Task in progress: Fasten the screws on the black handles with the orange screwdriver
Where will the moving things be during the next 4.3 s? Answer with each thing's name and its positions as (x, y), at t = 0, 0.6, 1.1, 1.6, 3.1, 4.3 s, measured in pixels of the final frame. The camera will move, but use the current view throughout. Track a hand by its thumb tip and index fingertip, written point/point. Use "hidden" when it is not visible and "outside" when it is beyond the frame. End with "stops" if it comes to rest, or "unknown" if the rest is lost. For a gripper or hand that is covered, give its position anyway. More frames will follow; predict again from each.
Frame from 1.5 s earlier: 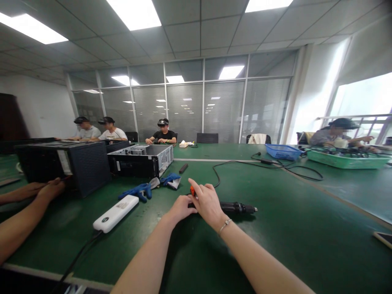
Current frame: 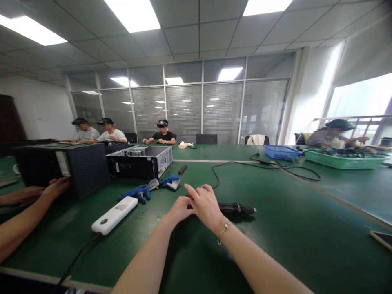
orange-handled screwdriver: (190, 197) (188, 196) (197, 235) (212, 242) (221, 243) (221, 243)
black corded electric screwdriver: (227, 209) (226, 208) (218, 209) (223, 207) (300, 200) (310, 208)
black handle cover: hidden hidden hidden hidden (292, 195) (262, 199)
left hand: (193, 209)/(195, 210) (193, 209)/(195, 208) (195, 213)/(201, 203) (196, 212)/(201, 200) (196, 211)/(199, 203) (196, 211)/(198, 204)
right hand: (192, 198)/(184, 187) (190, 198)/(183, 185) (204, 238)/(191, 229) (215, 237)/(208, 219) (304, 203)/(308, 210) (275, 204)/(278, 204)

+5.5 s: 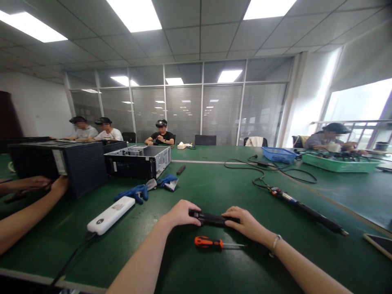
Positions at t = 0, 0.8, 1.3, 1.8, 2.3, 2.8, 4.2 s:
black corded electric screwdriver: (306, 209) (261, 204) (238, 201) (214, 206) (214, 205) (212, 204) (213, 207)
black handle cover: (213, 219) (213, 220) (214, 220) (213, 219) (210, 211) (206, 202) (208, 203)
left hand: (200, 226)/(202, 212) (199, 227)/(201, 214) (199, 228)/(201, 214) (199, 228)/(200, 215) (198, 218)/(203, 207) (196, 208)/(200, 196) (197, 213)/(199, 201)

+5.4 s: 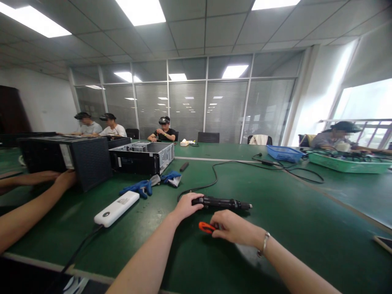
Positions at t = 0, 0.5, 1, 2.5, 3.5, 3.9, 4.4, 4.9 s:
orange-handled screwdriver: (210, 229) (217, 189) (212, 193) hidden (207, 196) (211, 194) (224, 185) (224, 185)
black corded electric screwdriver: (220, 205) (215, 204) (213, 205) (236, 206) (235, 206) (237, 206) (222, 209) (222, 208)
black handle cover: (213, 201) (210, 200) (207, 201) (199, 200) (200, 200) (201, 201) (216, 206) (217, 205)
left hand: (203, 206)/(205, 197) (203, 205)/(205, 197) (202, 205)/(205, 197) (203, 205)/(206, 199) (203, 205)/(206, 198) (203, 206)/(207, 199) (209, 210)/(213, 202) (209, 211)/(213, 203)
right hand: (214, 234)/(215, 229) (213, 194)/(219, 175) (211, 199)/(211, 182) (208, 199)/(202, 186) (210, 200)/(203, 185) (212, 199)/(209, 182) (222, 188)/(227, 174) (222, 187)/(228, 173)

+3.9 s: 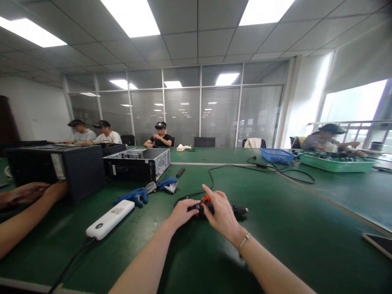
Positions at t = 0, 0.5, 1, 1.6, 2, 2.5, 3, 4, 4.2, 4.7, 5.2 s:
orange-handled screwdriver: (206, 199) (218, 190) (218, 190) (219, 189) (219, 189) (220, 190) (219, 191) (212, 193) (214, 194) (210, 197) (209, 199)
black corded electric screwdriver: (232, 210) (218, 214) (218, 213) (220, 213) (220, 214) (221, 214) (221, 213) (214, 214) (214, 214) (211, 215) (210, 215)
black handle cover: (197, 207) (212, 211) (212, 210) (213, 210) (213, 210) (214, 210) (214, 210) (209, 210) (209, 210) (206, 212) (204, 211)
left hand: (199, 212)/(203, 204) (205, 216)/(209, 207) stops
right hand: (207, 204)/(203, 187) (216, 193)/(220, 179) (217, 192)/(222, 178) (219, 191)/(223, 175) (219, 192)/(222, 175) (220, 192)/(222, 176) (220, 192)/(222, 177) (212, 198)/(210, 181) (212, 198)/(213, 181) (209, 201)/(207, 184) (209, 202)/(206, 186)

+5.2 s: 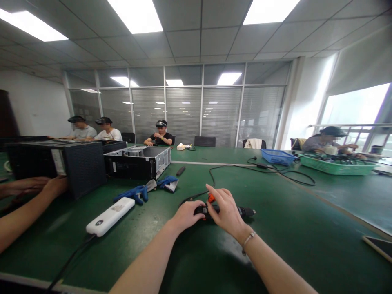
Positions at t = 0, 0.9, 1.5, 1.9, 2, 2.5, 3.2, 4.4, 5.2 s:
orange-handled screwdriver: (211, 198) (212, 197) (210, 199) (214, 199) (213, 198) (215, 196) (216, 195) (209, 196) (203, 201)
black corded electric screwdriver: (211, 215) (212, 215) (210, 215) (213, 215) (214, 215) (215, 215) (222, 212) (235, 212) (234, 213)
left hand: (205, 218)/(207, 210) (204, 218)/(208, 209) (204, 218)/(207, 210) (204, 218)/(208, 208) (203, 217)/(208, 208) (203, 216)/(208, 209) (193, 213)/(196, 209) (199, 211)/(202, 212) (199, 211)/(202, 212)
right hand: (211, 202)/(207, 185) (211, 202)/(208, 186) (211, 204)/(207, 187) (212, 201)/(211, 188) (213, 201)/(211, 189) (214, 200)/(215, 187) (215, 198)/(219, 184) (210, 202)/(208, 185) (204, 204)/(198, 190)

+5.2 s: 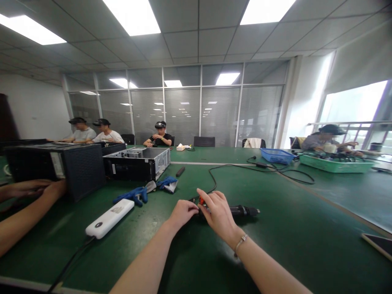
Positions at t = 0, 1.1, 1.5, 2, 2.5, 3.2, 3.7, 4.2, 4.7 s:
orange-handled screwdriver: (202, 201) (201, 202) (201, 202) (201, 203) (203, 202) (209, 238) (224, 242) stops
black corded electric screwdriver: (233, 212) (233, 211) (233, 212) (233, 212) (234, 212) (225, 214) (221, 213) (223, 212) (238, 202)
black handle cover: hidden hidden hidden hidden hidden (216, 211) (214, 209) (217, 208) (230, 197)
left hand: (198, 211)/(202, 212) (197, 211)/(199, 214) (197, 211)/(200, 213) (197, 211)/(199, 214) (198, 211)/(201, 213) (197, 212)/(201, 212) (197, 211)/(201, 211) (198, 211)/(201, 210) (199, 213)/(203, 204)
right hand: (203, 205)/(197, 190) (200, 207)/(195, 192) (201, 207)/(196, 192) (201, 208)/(196, 193) (204, 207)/(199, 195) (215, 244)/(202, 237) (227, 209)/(224, 209) (233, 211)/(230, 203) (245, 205)/(244, 200)

